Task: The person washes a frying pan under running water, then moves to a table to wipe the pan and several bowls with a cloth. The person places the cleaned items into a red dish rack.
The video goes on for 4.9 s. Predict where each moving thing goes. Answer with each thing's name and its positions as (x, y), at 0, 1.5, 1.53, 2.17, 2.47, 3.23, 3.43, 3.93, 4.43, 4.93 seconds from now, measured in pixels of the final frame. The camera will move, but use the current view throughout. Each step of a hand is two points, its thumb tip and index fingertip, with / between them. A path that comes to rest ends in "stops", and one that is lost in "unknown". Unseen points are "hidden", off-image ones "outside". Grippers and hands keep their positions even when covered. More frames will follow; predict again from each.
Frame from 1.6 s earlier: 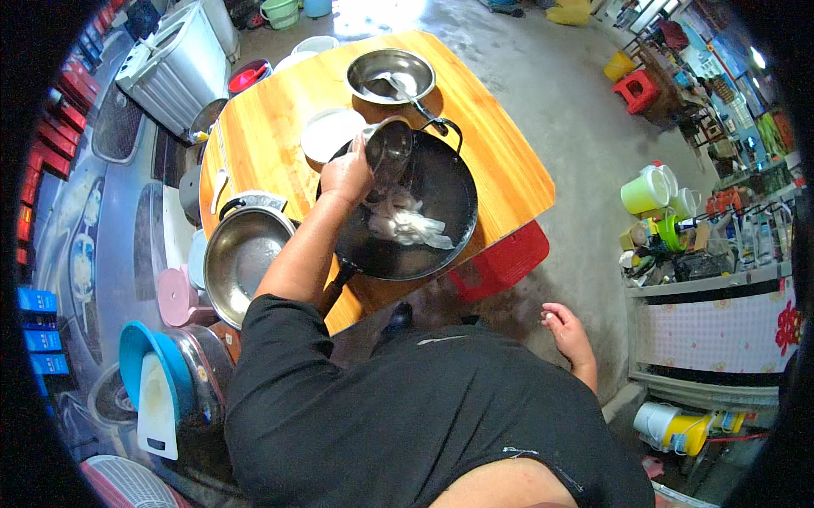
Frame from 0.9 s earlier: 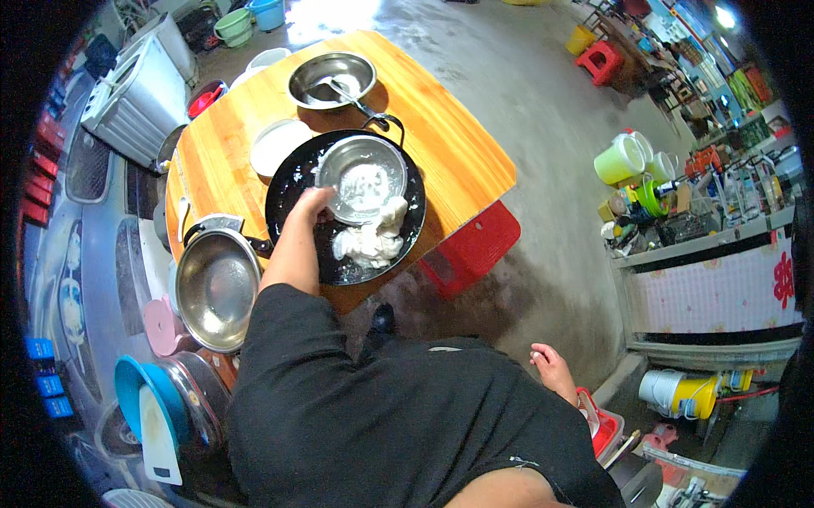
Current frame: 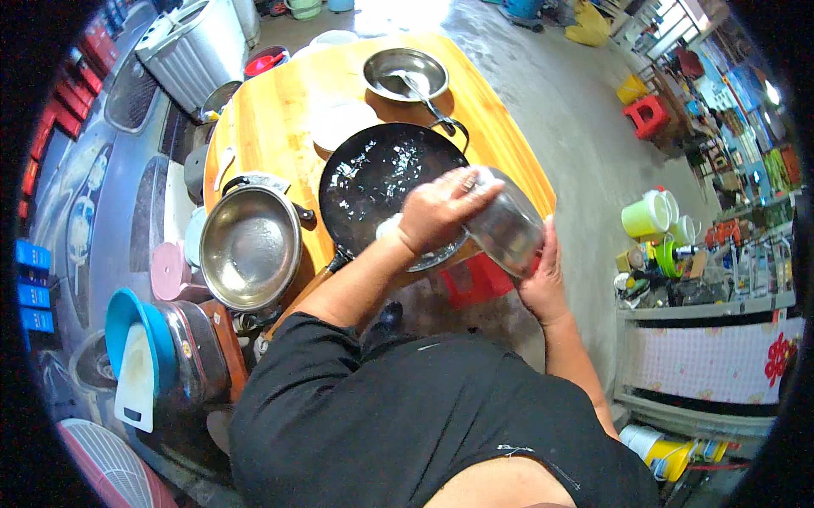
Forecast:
small steel bowl: (506, 224) (605, 318) (605, 320) (598, 392) (601, 374) (595, 376) (579, 411) (484, 483) (442, 475) (455, 479)
white plate: (341, 127) (362, 150) (366, 154) (400, 186) (369, 162) (335, 98) (436, 97) (599, 408) (550, 479) (550, 472)
left hand: (476, 203)/(497, 183) (327, 135)/(323, 127) (337, 141)/(332, 133) (378, 179)/(378, 183) (346, 159)/(351, 150) (337, 92)/(337, 70) (431, 103)/(439, 79) (599, 387)/(608, 400) (567, 465)/(567, 461) (566, 459)/(564, 458)
right hand: (514, 263)/(556, 222) (594, 343)/(586, 336) (594, 344)/(586, 337) (584, 409)/(577, 403) (588, 394)/(583, 387) (587, 401)/(613, 397) (561, 437)/(587, 436) (471, 501)/(479, 507) (431, 493)/(432, 495) (442, 496)/(444, 499)

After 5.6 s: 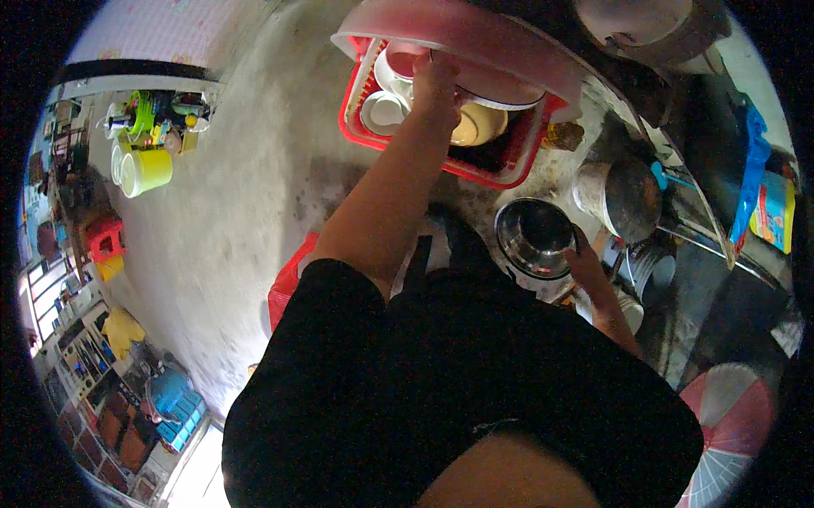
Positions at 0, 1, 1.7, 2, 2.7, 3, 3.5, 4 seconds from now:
small steel bowl: (535, 237) (515, 197) (504, 133) hidden hidden hidden hidden hidden
white plate: (493, 86) (488, 70) hidden hidden hidden hidden hidden hidden
left hand: (450, 65)/(442, 49) (484, 235)/(486, 211) (429, 185)/(415, 163) (352, 305)/(341, 300) (491, 461)/(499, 456) (492, 445)/(499, 437) (495, 446)/(503, 436) (530, 438)/(540, 433)
right hand: (566, 248)/(570, 225) (554, 195)/(543, 210) (524, 156)/(528, 170) (408, 171)/(420, 176) (340, 429)/(344, 423) (361, 465)/(363, 458) (314, 469)/(314, 463) (321, 449)/(292, 445)

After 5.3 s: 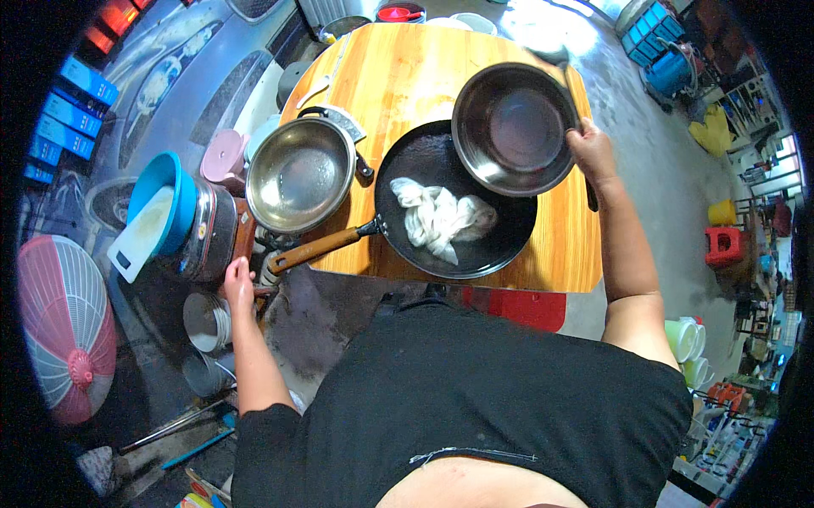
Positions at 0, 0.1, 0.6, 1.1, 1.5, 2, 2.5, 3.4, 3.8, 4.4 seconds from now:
large steel basin: (515, 130) (498, 141) (460, 193) (459, 197) (457, 205) (463, 212) stops
metal spatula with black handle: (575, 112) (543, 115) (525, 170) (530, 178) (528, 179) (456, 211) (408, 216) (425, 227) (394, 230) (392, 216)
white dishcloth: (440, 217) (440, 217) (440, 217) (440, 217) (440, 217) (440, 217) (436, 216) (444, 194) (443, 202) (451, 203)
left hand: (243, 260)/(246, 260) (247, 251)/(250, 251) (251, 245)/(255, 246) (259, 223)/(264, 223) (248, 208)/(249, 206) (443, 253)/(446, 259) (401, 250)/(407, 240) (416, 277)/(417, 260) (380, 280)/(383, 260) (354, 252)/(353, 239)
right hand: (572, 130)/(574, 131) (551, 137)/(559, 136) (526, 194)/(524, 192) (528, 184)/(545, 177) (534, 199)/(548, 177) (451, 210)/(443, 209) (436, 234)/(453, 206) (447, 184)/(456, 182) (467, 171)/(477, 171) (447, 192)/(452, 165)

